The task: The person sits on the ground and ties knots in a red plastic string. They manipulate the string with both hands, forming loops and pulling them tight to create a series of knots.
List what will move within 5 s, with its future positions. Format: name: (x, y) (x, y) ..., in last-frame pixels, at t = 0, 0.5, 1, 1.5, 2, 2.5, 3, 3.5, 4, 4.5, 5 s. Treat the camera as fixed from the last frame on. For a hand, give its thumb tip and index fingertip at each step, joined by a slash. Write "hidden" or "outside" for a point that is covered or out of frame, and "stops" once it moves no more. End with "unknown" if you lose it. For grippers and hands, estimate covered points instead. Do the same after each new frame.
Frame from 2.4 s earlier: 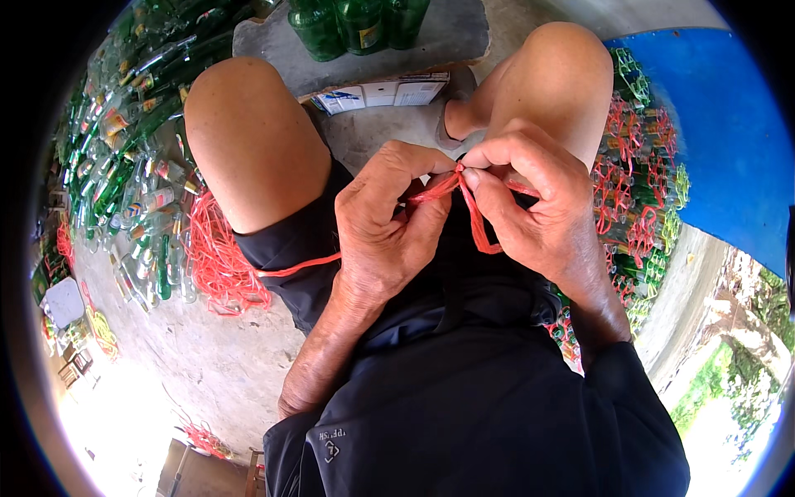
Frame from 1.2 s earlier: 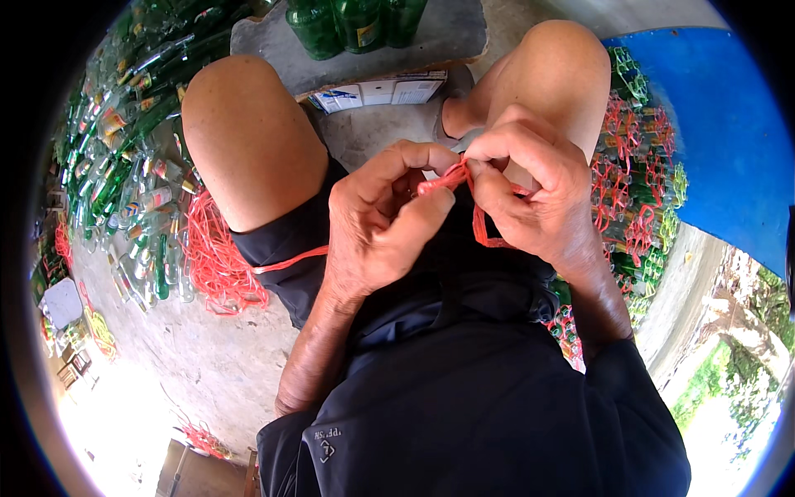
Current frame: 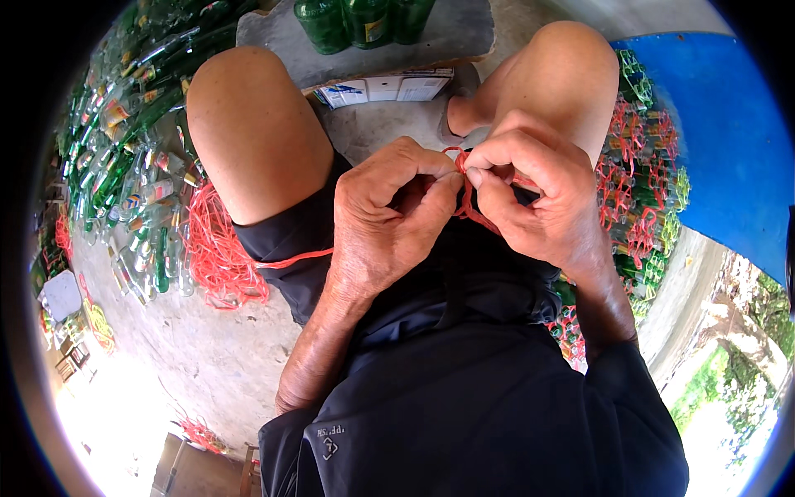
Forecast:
red plastic string: (465, 168) (464, 175) (466, 175) (465, 172) (462, 176) (460, 173) (462, 174) (465, 171) (470, 168) (508, 122) (498, 105)
left hand: (446, 180)/(450, 178) (448, 183)/(451, 182) (449, 181)/(455, 178) (452, 176)/(456, 174) (446, 182)/(452, 180) (444, 181)/(450, 179) (446, 185)/(452, 182) (447, 177)/(450, 176) (456, 179)/(459, 178) (490, 132)/(499, 124) (479, 97)/(489, 99)
right hand: (482, 167)/(476, 164) (484, 178)/(487, 169) (487, 169)/(487, 164) (484, 168)/(487, 164) (483, 174)/(482, 168) (480, 174)/(481, 173) (485, 180)/(488, 173) (487, 169)/(489, 169) (489, 179)/(495, 171) (526, 137)/(536, 130) (517, 107)/(523, 107)

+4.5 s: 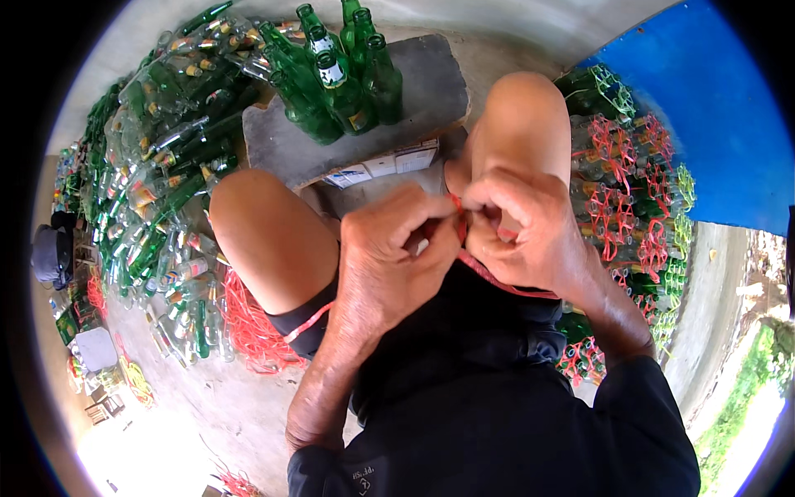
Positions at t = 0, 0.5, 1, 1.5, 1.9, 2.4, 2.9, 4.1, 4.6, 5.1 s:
red plastic string: (458, 209) (447, 197) (410, 106) (343, 45) (333, 48) (337, 50) (346, 48) (368, 54) (377, 62) (382, 66)
left hand: (446, 220)/(449, 214) (430, 194)/(437, 194) (384, 108)/(395, 103) (322, 44)/(343, 46) (313, 47)/(332, 46) (322, 48)/(339, 46) (328, 44)/(346, 44) (353, 60)/(355, 58) (358, 63)/(362, 67) (365, 63)/(369, 73)
right hand: (478, 215)/(480, 210) (465, 192)/(466, 193) (429, 118)/(418, 90) (361, 52)/(363, 53) (368, 37)/(354, 46) (367, 56)/(350, 70) (369, 66)/(363, 76) (375, 70)/(376, 63) (390, 58)/(391, 72) (403, 52)/(399, 66)

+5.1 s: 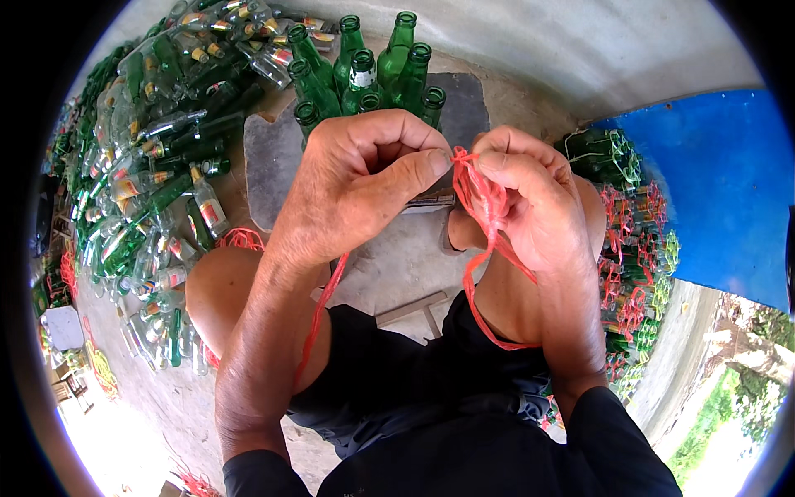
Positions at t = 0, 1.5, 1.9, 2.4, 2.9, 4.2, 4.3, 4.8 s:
red plastic string: (463, 164) (423, 346) (419, 387) (398, 390) (397, 395) (404, 401) (417, 392) (522, 347)
left hand: (448, 158)/(443, 165) (323, 406)/(330, 395) (400, 408)/(404, 388) (373, 397)/(379, 382) (361, 401)/(374, 406) (158, 438)/(155, 435) (153, 423)/(148, 419) (169, 388)/(162, 370)
right hand: (491, 152)/(481, 168) (673, 238)/(665, 215) (435, 397)/(441, 387) (456, 354)/(468, 369) (455, 348)/(470, 372) (651, 238)/(642, 271) (664, 238)/(655, 271) (699, 250)/(688, 276)

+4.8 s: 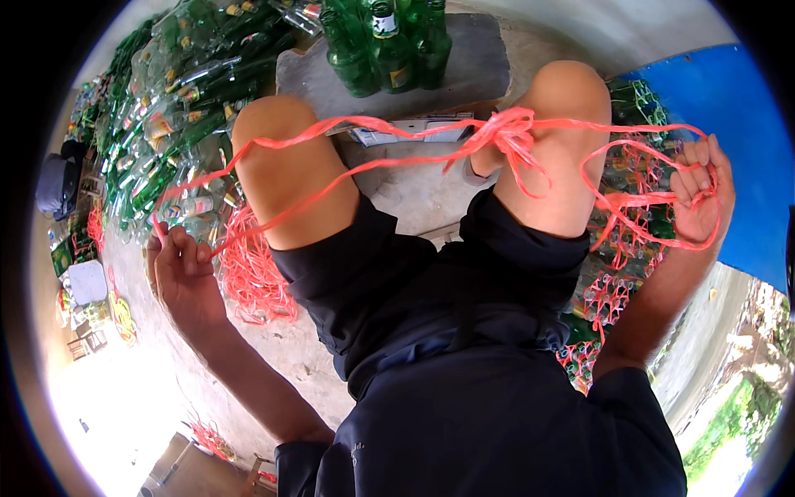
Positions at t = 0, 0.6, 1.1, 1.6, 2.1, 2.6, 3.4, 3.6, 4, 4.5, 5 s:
red plastic string: (503, 127) (511, 173) (519, 175) (509, 173) (494, 153) (496, 154) (464, 159) (449, 155) (473, 178) (457, 192) (476, 183)
left hand: (164, 245)/(163, 229) (203, 248)/(198, 234) (318, 194)/(313, 150) (489, 185)/(494, 170) (426, 169)/(424, 165) (398, 182)/(401, 171) (401, 164)/(403, 142) (406, 170)/(410, 145) (436, 175)/(446, 150) (431, 180)/(441, 162) (401, 196)/(402, 189)
right hand: (714, 139)/(707, 164) (708, 151)/(704, 186) (716, 168)/(707, 203) (707, 170)/(697, 205) (708, 164)/(699, 197) (701, 156)/(694, 185) (632, 158)/(631, 165) (626, 159)/(625, 154) (512, 182)/(500, 155) (469, 206)/(461, 186) (482, 178)/(472, 184)

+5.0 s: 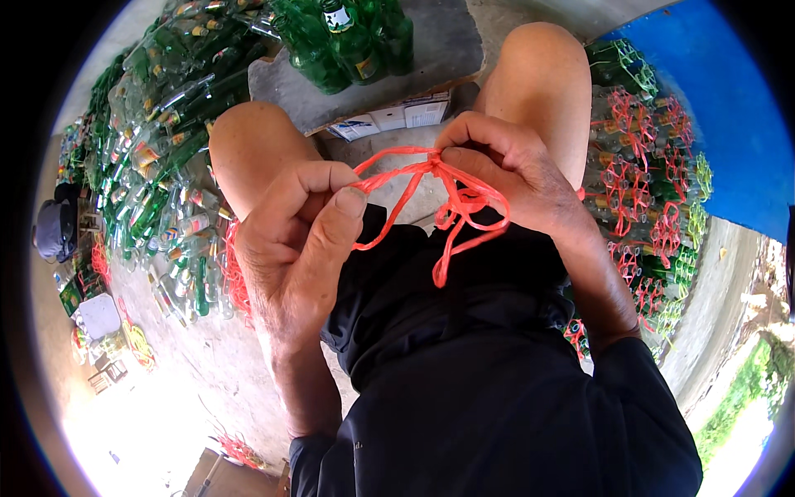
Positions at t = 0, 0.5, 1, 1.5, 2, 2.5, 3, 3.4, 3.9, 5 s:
red plastic string: (436, 163) (444, 142) (444, 140) (445, 149) (427, 167) (412, 164) (411, 147) (422, 145) (417, 136) (405, 133)
left hand: (350, 190)/(353, 182) (351, 260)/(347, 249) (298, 261)/(319, 252) (384, 270)/(382, 253) (424, 187)/(421, 183) (434, 188)/(433, 179) (419, 165)/(425, 157) (428, 163)/(435, 157) (403, 149)/(414, 159) (396, 145)/(409, 148)
right hand: (447, 157)/(438, 164) (457, 139)/(446, 147) (466, 130)/(462, 145) (458, 140)/(452, 141) (441, 160)/(433, 152) (432, 159)/(427, 156) (451, 214)/(473, 203) (450, 192)/(460, 199) (459, 235)/(475, 241) (548, 290)/(566, 291)

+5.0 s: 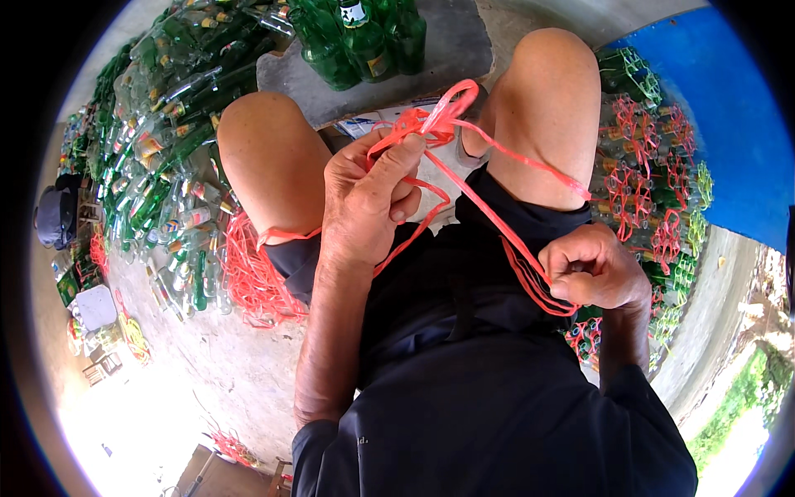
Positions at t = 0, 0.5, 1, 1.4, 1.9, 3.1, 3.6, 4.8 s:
red plastic string: (422, 128) (413, 132) (419, 131) (443, 141) (486, 147) (417, 252) (382, 171) (431, 147)
left hand: (413, 139)/(425, 143) (379, 121)/(405, 130) (380, 115)/(405, 123) (388, 115)/(405, 122) (408, 125)/(403, 113) (424, 277)/(438, 300) (106, 283)/(113, 295) (255, 199)/(284, 180)
right hand: (557, 289)/(574, 291) (618, 301)/(625, 294) (732, 326)/(728, 315) (774, 354)/(768, 358) unknown

